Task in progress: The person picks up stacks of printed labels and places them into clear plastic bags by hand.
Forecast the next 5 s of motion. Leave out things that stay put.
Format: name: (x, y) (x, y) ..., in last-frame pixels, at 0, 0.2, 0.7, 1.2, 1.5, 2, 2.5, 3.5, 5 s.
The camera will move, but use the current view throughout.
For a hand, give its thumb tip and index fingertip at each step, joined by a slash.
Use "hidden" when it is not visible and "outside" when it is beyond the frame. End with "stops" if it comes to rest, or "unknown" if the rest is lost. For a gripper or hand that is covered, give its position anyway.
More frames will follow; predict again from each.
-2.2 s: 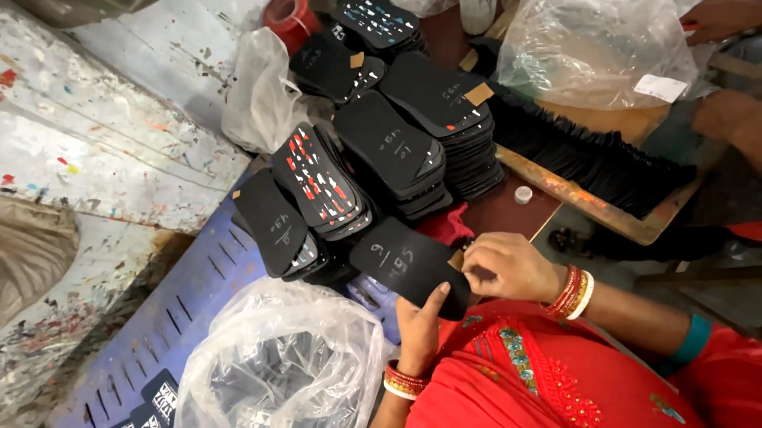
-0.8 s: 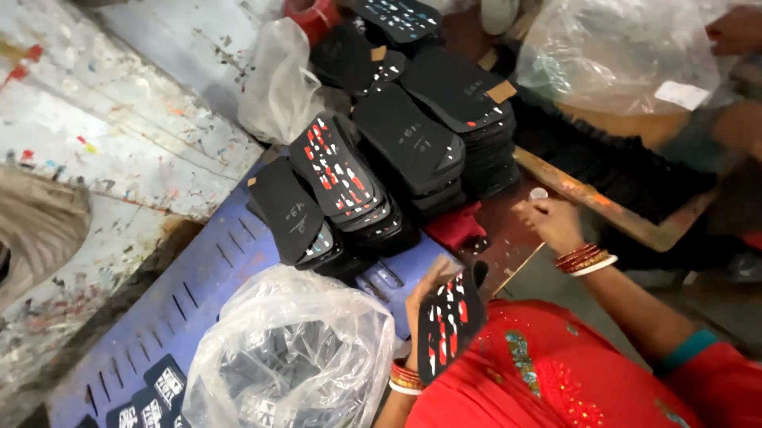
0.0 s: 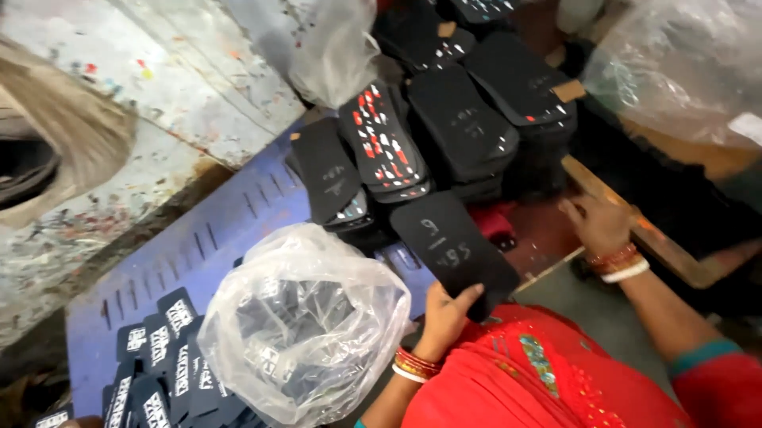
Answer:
black label marked 9/495: (454, 253) (454, 255) (499, 248) (473, 249) (466, 254) (449, 243) (449, 243) (449, 243) (414, 230)
clear plastic bag: (304, 323) (304, 323) (304, 323) (304, 323) (304, 323) (304, 323) (304, 323) (304, 323) (285, 336)
small piece of brown tape: hidden hidden hidden hidden hidden (525, 255) (505, 268) (574, 237) hidden
left hand: (481, 290)/(483, 275) (481, 288)/(484, 275) (513, 281)/(517, 278) (489, 280)/(491, 267) (484, 283)/(486, 270) (469, 273)/(452, 254) (494, 285)/(497, 279) (515, 291)/(485, 270) (312, 384)/(288, 363)
right hand: (564, 206)/(569, 206) (559, 207)/(563, 210) (539, 264)/(544, 249) (544, 244)/(538, 247) (547, 217)/(543, 219) (527, 252)/(503, 240) (511, 266)/(496, 245) (570, 233)/(573, 226) (458, 243)/(455, 231)

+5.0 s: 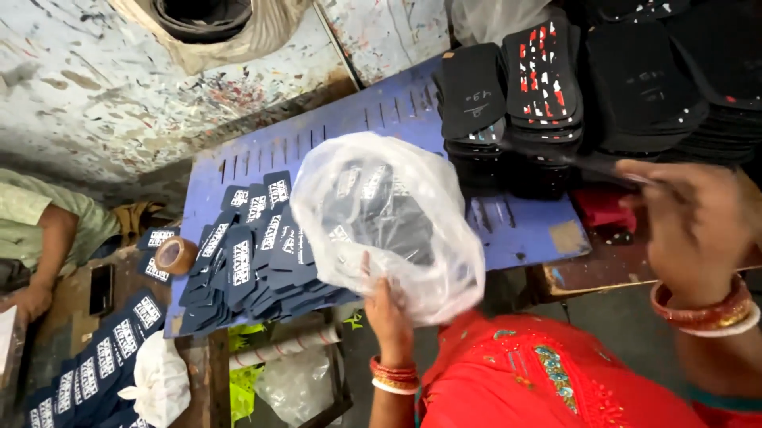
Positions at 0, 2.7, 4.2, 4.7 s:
black label marked 9/495: (577, 164) (458, 237) stops
clear plastic bag: (387, 226) hidden (414, 238) (434, 239)
stack of black labels with red and white print: (542, 74) (556, 85) (578, 197) (504, 185)
right hand: (622, 191)/(619, 182) (560, 170)/(556, 107) (591, 206)/(585, 179) (483, 229)/(478, 215)

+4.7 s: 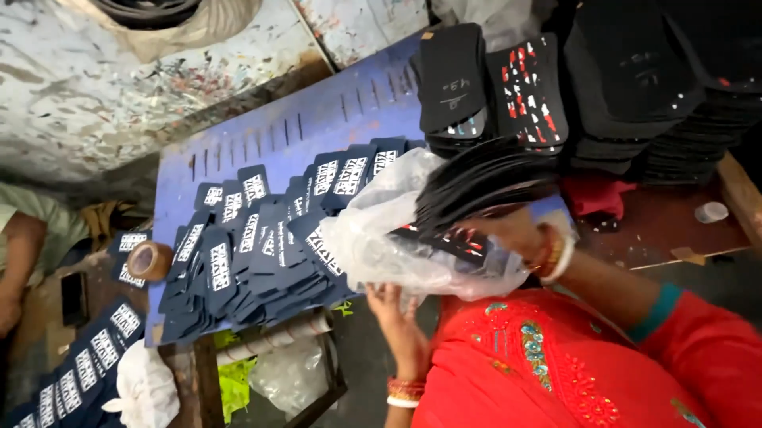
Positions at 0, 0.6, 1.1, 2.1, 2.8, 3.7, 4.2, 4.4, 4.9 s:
clear plastic bag: (417, 238) (411, 250) (415, 224) (413, 219) (413, 219) (413, 219) (426, 227) (410, 225) (401, 231)
stack of black labels with red and white print: (486, 188) (423, 240) (418, 202) stops
stack of black labels with red and white print: (527, 95) (527, 95) (527, 95) (527, 95) (511, 96) (545, 75) (467, 131) (449, 246) (392, 245)
left hand: (380, 289)/(365, 282) (339, 300)/(350, 290) (366, 277)/(329, 259) (377, 280)/(363, 261) (468, 111)/(457, 83) (462, 133)/(452, 114) (397, 230)/(377, 214) (345, 271)/(347, 246) (354, 296)/(309, 274)
right hand: (466, 228)/(461, 213) (425, 254)/(421, 209) (533, 141)/(554, 120) (524, 106)/(519, 125) (535, 94)/(519, 108) (556, 95)/(543, 101) (495, 180)/(480, 143) (482, 251)/(456, 203) (449, 228)/(441, 185)

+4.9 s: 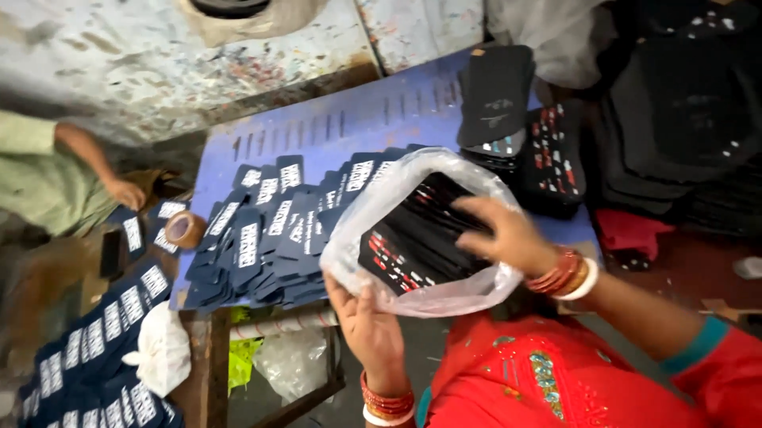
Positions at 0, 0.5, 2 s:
clear plastic bag: (423, 235) (432, 245) (432, 250)
stack of black labels with red and white print: (411, 250) (425, 260) (425, 260)
stack of black labels with red and white print: (552, 157) (554, 161) (595, 238)
left hand: (367, 288)/(330, 260) (365, 298)/(339, 271) (380, 305)/(361, 277)
right hand: (469, 243)/(468, 200) (561, 178)/(576, 180) (604, 271)/(607, 248)

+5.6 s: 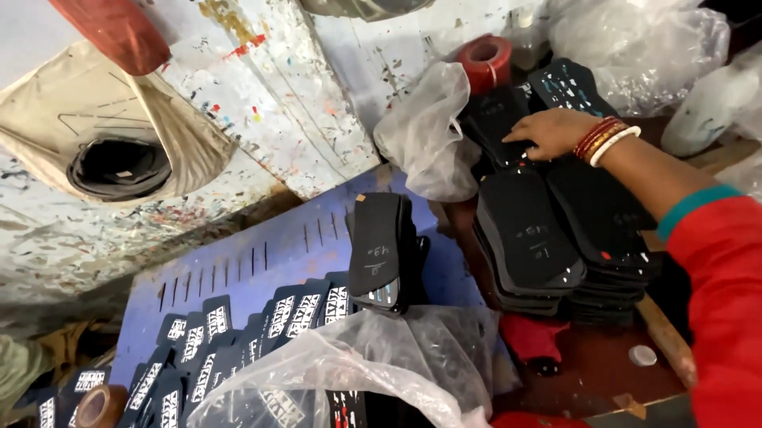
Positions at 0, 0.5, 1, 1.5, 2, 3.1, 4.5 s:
black label marked 9/495: (500, 121) (539, 98) (475, 227) (376, 425) outside outside outside
right hand: (528, 155)/(505, 139) (542, 109)/(540, 101) (552, 319)/(544, 314) outside outside outside outside

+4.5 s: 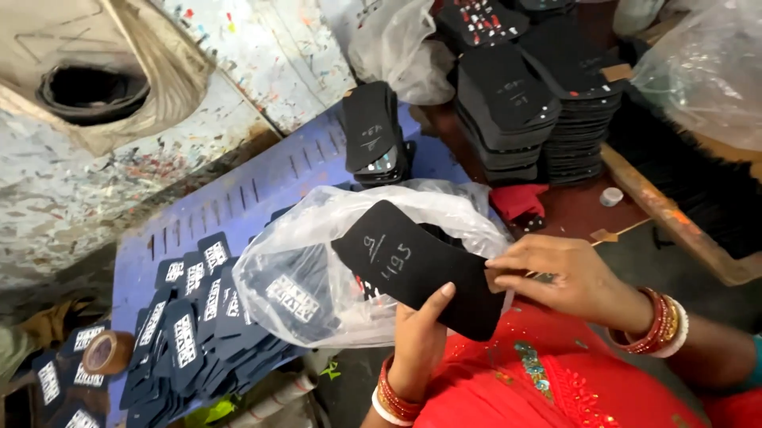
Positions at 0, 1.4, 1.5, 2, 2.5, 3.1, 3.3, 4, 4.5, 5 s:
black label marked 9/495: (419, 270) (580, 250) (580, 252) (574, 256) (549, 271) (604, 316) (525, 239) (497, 224) (489, 236) (551, 225)
small piece of brown tape: (495, 281) (677, 291) (682, 284) (667, 280) (623, 247) hidden hidden hidden hidden hidden
left hand: (448, 291)/(444, 264) (596, 261)/(596, 242) (596, 262)/(593, 242) (597, 269)/(598, 251) (583, 284)/(585, 269) (585, 314)/(593, 281) (543, 252)/(533, 235) (513, 241)/(509, 228) (503, 256)/(499, 236) (547, 246)/(545, 225)
right hand: (507, 283)/(493, 264) (698, 299)/(703, 285) (702, 291)/(706, 279) (675, 285)/(689, 272) (635, 250)/(639, 254) (607, 202)/(606, 206) (604, 205)/(602, 204) (589, 215)/(585, 213) (605, 205)/(610, 202) (601, 227)/(590, 213)

